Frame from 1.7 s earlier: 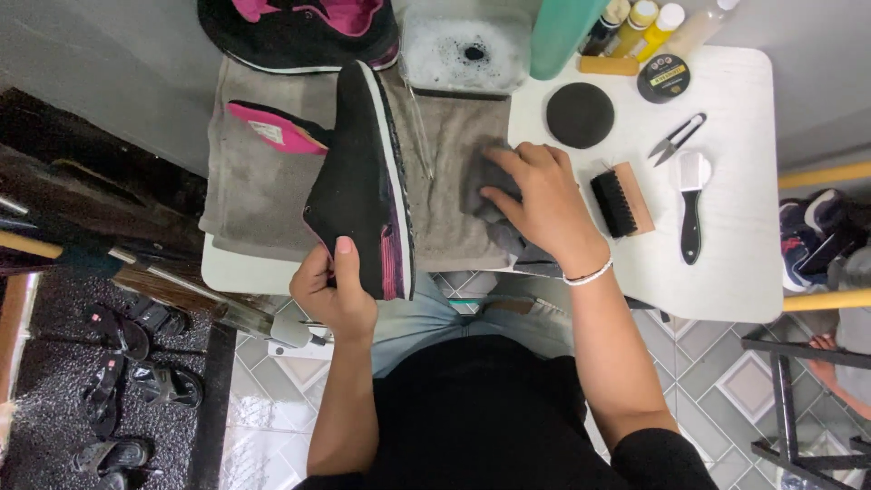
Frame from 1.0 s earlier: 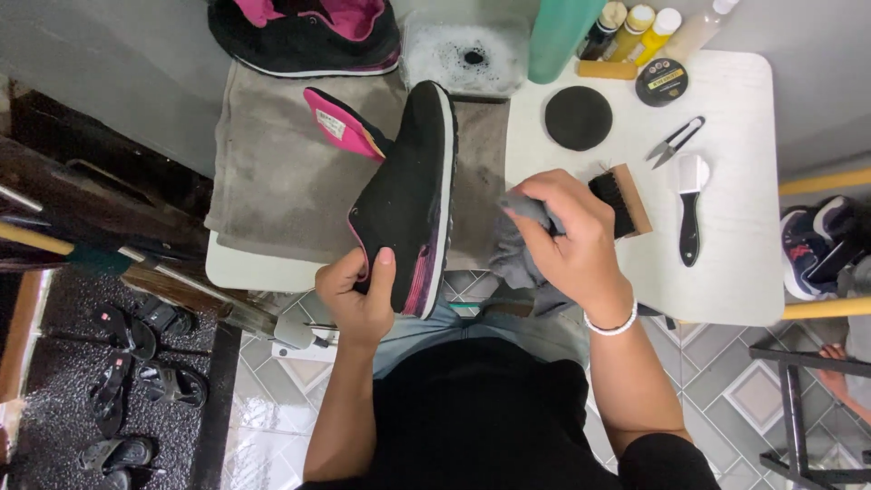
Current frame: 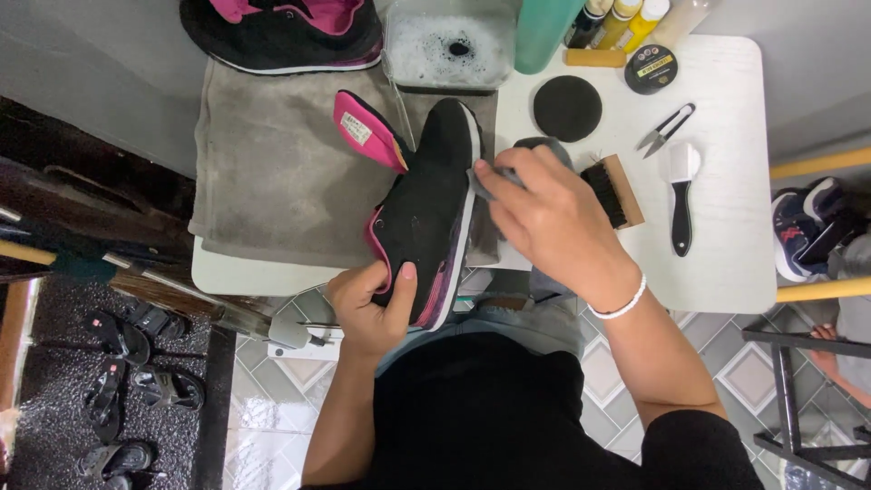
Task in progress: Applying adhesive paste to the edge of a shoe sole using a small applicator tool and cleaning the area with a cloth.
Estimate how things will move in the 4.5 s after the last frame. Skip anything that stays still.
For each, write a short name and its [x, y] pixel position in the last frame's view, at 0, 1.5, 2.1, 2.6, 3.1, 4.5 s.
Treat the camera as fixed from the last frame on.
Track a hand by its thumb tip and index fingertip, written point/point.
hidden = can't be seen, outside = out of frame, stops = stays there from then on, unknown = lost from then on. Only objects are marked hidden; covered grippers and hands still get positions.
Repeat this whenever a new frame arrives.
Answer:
black and pink sneaker: [427, 214] [409, 189] [414, 190] [408, 189] [403, 197] [439, 225]
grey cleaning cloth: [531, 191] [499, 263] [496, 249] [482, 267] [480, 283] hidden
left hand: [401, 259]/[398, 305] [384, 238]/[396, 285] [385, 237]/[398, 286] [391, 225]/[409, 268] [382, 237]/[381, 244] [386, 239]/[393, 237]
right hand: [496, 188]/[477, 179] [434, 300]/[429, 286] [450, 294]/[444, 284] [446, 295]/[437, 288] [505, 295]/[508, 289] [451, 254]/[444, 255]

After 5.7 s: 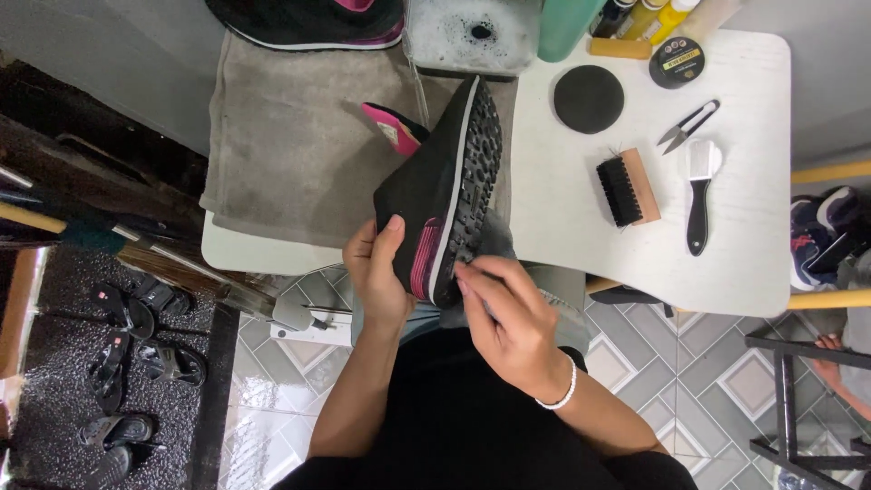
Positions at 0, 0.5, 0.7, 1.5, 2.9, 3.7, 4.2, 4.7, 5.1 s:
black and pink sneaker: [442, 193] [437, 192] [427, 188] [436, 192] [452, 203] [449, 196] [452, 202] [461, 211] [458, 218]
grey cleaning cloth: [495, 242] [497, 250] [491, 244] [484, 254] [501, 245] [487, 260] [492, 268] [489, 251] [530, 246]
right hand: [466, 277]/[455, 268] [490, 246]/[484, 239] [454, 282]/[443, 273] [450, 300]/[431, 304] [498, 240]/[520, 244] [485, 282]/[478, 302] [505, 267]/[510, 279] [466, 265]/[465, 269] [557, 217]/[578, 221]

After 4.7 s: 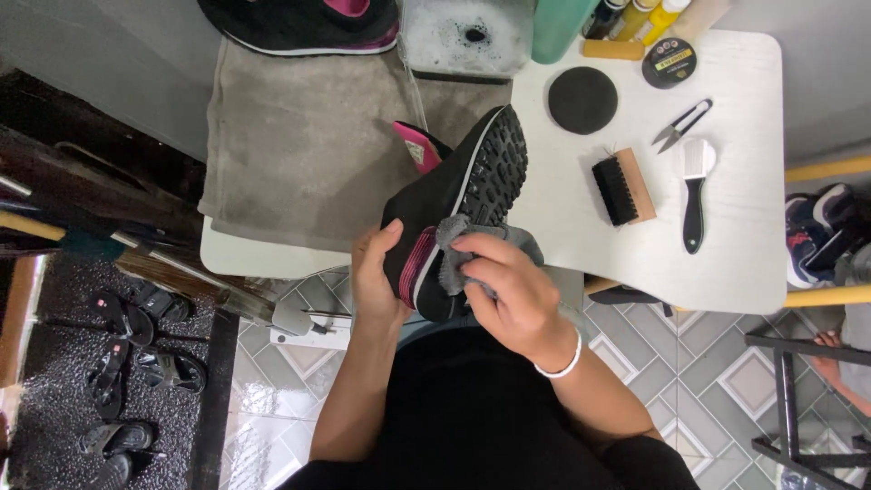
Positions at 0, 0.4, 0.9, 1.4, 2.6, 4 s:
black and pink sneaker: [457, 211] [454, 218] [455, 222] [458, 223] [465, 225] [484, 209]
grey cleaning cloth: [485, 250] [525, 244] [493, 240] [499, 237] [529, 256] [533, 267]
left hand: [399, 223]/[406, 230] [395, 225]/[395, 230] [400, 226]/[407, 231] [404, 221]/[413, 224] [400, 235]/[410, 232] [450, 269]/[450, 235]
right hand: [462, 264]/[461, 269] [551, 215]/[572, 219] [496, 231]/[492, 236] [507, 220]/[498, 228] [543, 225]/[567, 240] [517, 241]/[518, 228]

